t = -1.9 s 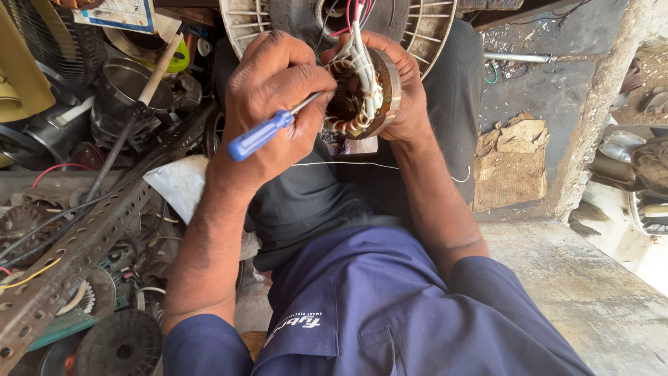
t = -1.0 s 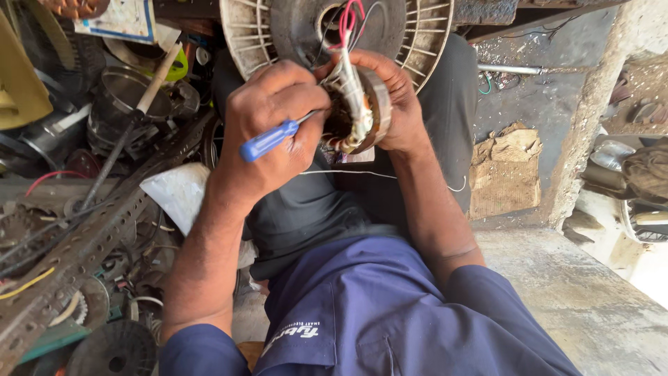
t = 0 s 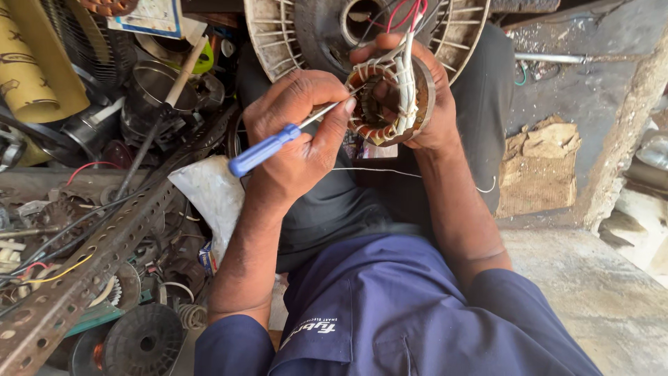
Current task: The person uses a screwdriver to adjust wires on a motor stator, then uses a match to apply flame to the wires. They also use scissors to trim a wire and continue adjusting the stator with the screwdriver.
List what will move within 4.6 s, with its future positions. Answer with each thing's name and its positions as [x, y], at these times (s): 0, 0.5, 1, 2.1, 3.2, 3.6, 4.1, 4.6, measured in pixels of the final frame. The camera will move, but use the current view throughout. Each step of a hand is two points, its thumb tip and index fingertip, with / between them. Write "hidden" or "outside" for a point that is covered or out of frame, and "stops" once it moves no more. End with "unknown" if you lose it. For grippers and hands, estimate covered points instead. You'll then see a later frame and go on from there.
blue-handled screwdriver: [289, 134] [298, 129] [288, 124] [295, 125] [285, 124] [332, 126] [359, 138] [318, 129]
left hand: [347, 97]/[340, 94] [350, 98]/[343, 95] [349, 92]/[340, 91] [351, 97]/[341, 101] [350, 100]/[344, 98] [357, 96]/[357, 105] [373, 98]/[354, 104] [337, 110]/[341, 111]
right hand: [382, 104]/[386, 48] [380, 101]/[385, 46] [377, 89]/[378, 61] [379, 87]/[380, 53] [387, 106]/[384, 46] [386, 100]/[383, 48] [375, 96]/[377, 49] [364, 110]/[367, 58]

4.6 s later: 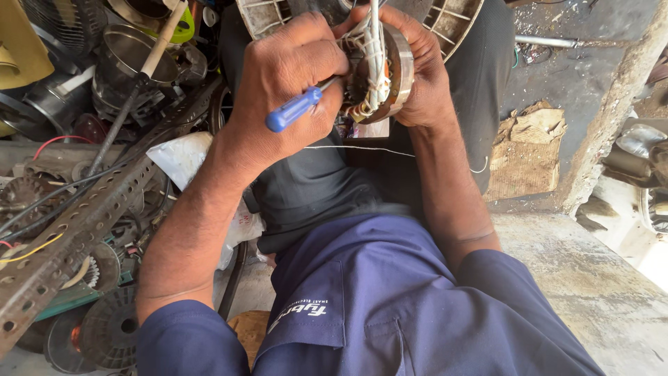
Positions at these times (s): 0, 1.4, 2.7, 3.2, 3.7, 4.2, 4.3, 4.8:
blue-handled screwdriver: [310, 97] [279, 104] [282, 104] [282, 99] [304, 103] [263, 110] [265, 113] [271, 108]
motor stator with lead wires: [377, 73] [378, 70] [383, 72] [387, 64] [386, 69] [379, 70] [378, 72] [376, 80]
left hand: [331, 77]/[336, 77] [332, 76]/[322, 74] [339, 76]/[328, 74] [337, 65]/[326, 68] [338, 65]/[335, 70] [327, 77]/[319, 74] [329, 82]/[319, 75] [330, 81]/[321, 80]
right hand: [359, 81]/[363, 21] [365, 68]/[375, 18] [368, 74]/[380, 15] [374, 56]/[380, 7] [370, 59]/[376, 16] [372, 68]/[379, 10] [371, 68]/[377, 11] [363, 71]/[372, 24]

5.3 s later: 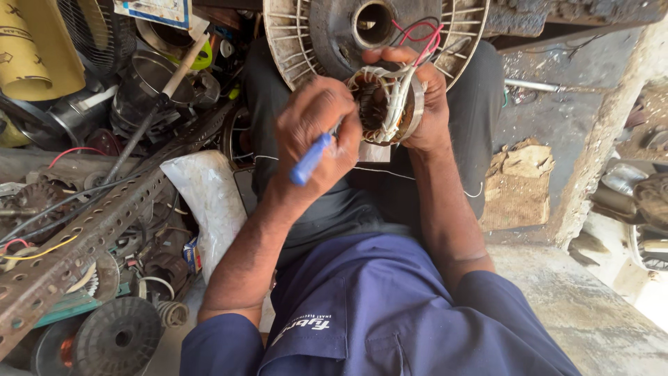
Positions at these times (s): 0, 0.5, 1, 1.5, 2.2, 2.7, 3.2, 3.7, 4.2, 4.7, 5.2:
blue-handled screwdriver: [323, 141] [293, 126] [286, 133] [288, 128] [292, 124] [302, 126] [341, 130] [292, 118] [337, 118] [299, 105] [273, 119]
motor stator with lead wires: [385, 104] [383, 102] [382, 102] [383, 101] [381, 99] [387, 99] [379, 99] [387, 91] [389, 94] [381, 96] [379, 103]
left hand: [349, 107]/[345, 111] [346, 95]/[338, 95] [342, 100]/[332, 98] [347, 100]/[336, 97] [347, 92]/[339, 93] [358, 98]/[353, 98] [347, 92]/[347, 104] [356, 94]/[345, 90] [358, 82]/[363, 90] [345, 85]/[345, 84] [341, 94]/[336, 93]
right hand: [386, 89]/[389, 51] [375, 93]/[374, 51] [371, 85]/[373, 48] [373, 95]/[371, 61] [367, 95]/[371, 48] [375, 95]/[376, 52] [368, 89]/[368, 49] [380, 85]/[371, 45] [375, 83]/[370, 48] [369, 84]/[364, 51] [371, 93]/[367, 53]

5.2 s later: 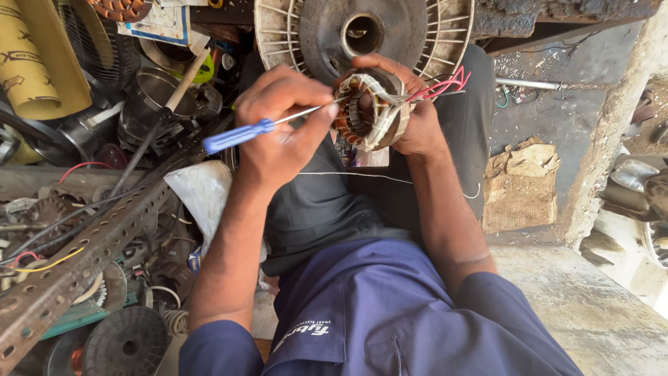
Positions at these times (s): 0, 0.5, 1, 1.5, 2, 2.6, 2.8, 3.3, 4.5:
blue-handled screwdriver: [265, 126] [279, 137] [281, 133] [283, 131] [319, 144] [258, 121] [267, 123] [275, 126] [337, 136]
left hand: [331, 101]/[325, 101] [334, 110]/[325, 110] [327, 109]/[324, 109] [336, 106]/[331, 99] [340, 100]/[348, 106] [328, 102]/[323, 97] [332, 105]/[325, 99] [335, 100]/[329, 97] [339, 102]/[343, 107]
right hand: [363, 99]/[358, 62] [360, 102]/[358, 58] [355, 112]/[357, 70] [353, 117]/[359, 62] [360, 106]/[360, 66] [359, 97]/[364, 55] [360, 93]/[363, 52] [369, 106]/[368, 61] [375, 104]/[367, 61]

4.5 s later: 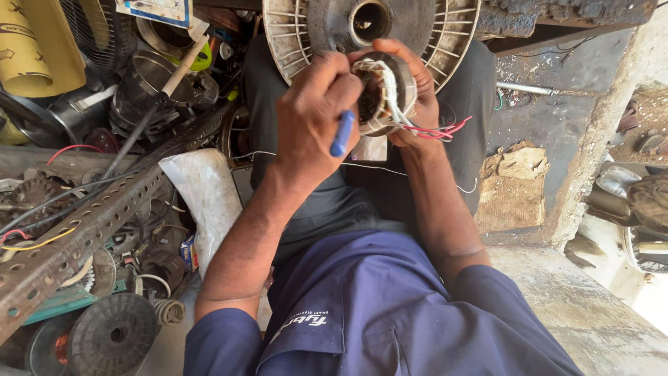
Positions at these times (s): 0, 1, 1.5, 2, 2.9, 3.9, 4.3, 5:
blue-handled screwdriver: [345, 120] [305, 116] [306, 110] [366, 120] [297, 145] [326, 133] [300, 132] [292, 140]
motor stator with lead wires: [383, 94] [379, 94] [380, 97] [390, 93] [383, 99] [379, 99] [380, 103] [380, 115]
left hand: [349, 86]/[353, 91] [348, 91]/[341, 89] [353, 93]/[347, 87] [376, 95]/[357, 97] [342, 108]/[336, 101] [342, 98]/[338, 100] [344, 103]/[335, 101] [343, 113]/[336, 107]
right hand: [385, 90]/[378, 46] [374, 86]/[378, 48] [373, 90]/[378, 50] [387, 106]/[381, 46] [378, 89]/[385, 48] [376, 89]/[378, 48] [371, 93]/[378, 56] [381, 121]/[394, 70]

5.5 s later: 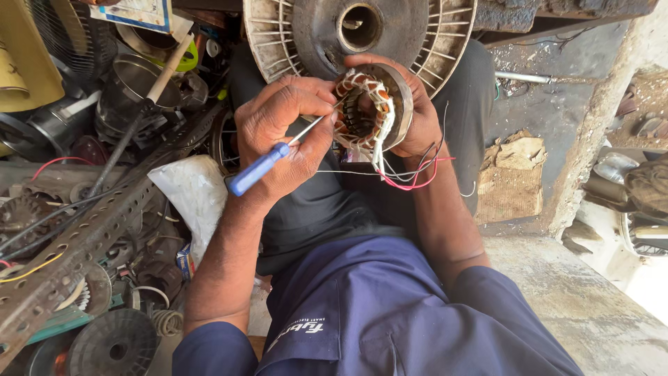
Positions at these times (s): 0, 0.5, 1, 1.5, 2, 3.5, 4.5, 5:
blue-handled screwdriver: [280, 150] [291, 144] [330, 143] [288, 129] [287, 140] [288, 120] [298, 128] [278, 156]
left hand: [332, 109]/[323, 108] [341, 114]/[339, 109] [346, 100]/[344, 106] [332, 97]/[329, 96] [337, 106]/[329, 103] [331, 98]/[327, 96] [331, 104]/[329, 106] [328, 125]/[322, 119]
right hand: [370, 104]/[357, 61] [375, 109]/[358, 59] [373, 101]/[361, 54] [374, 96]/[364, 58] [374, 104]/[361, 52] [367, 90]/[358, 52] [371, 89]/[361, 57] [373, 92]/[364, 60]

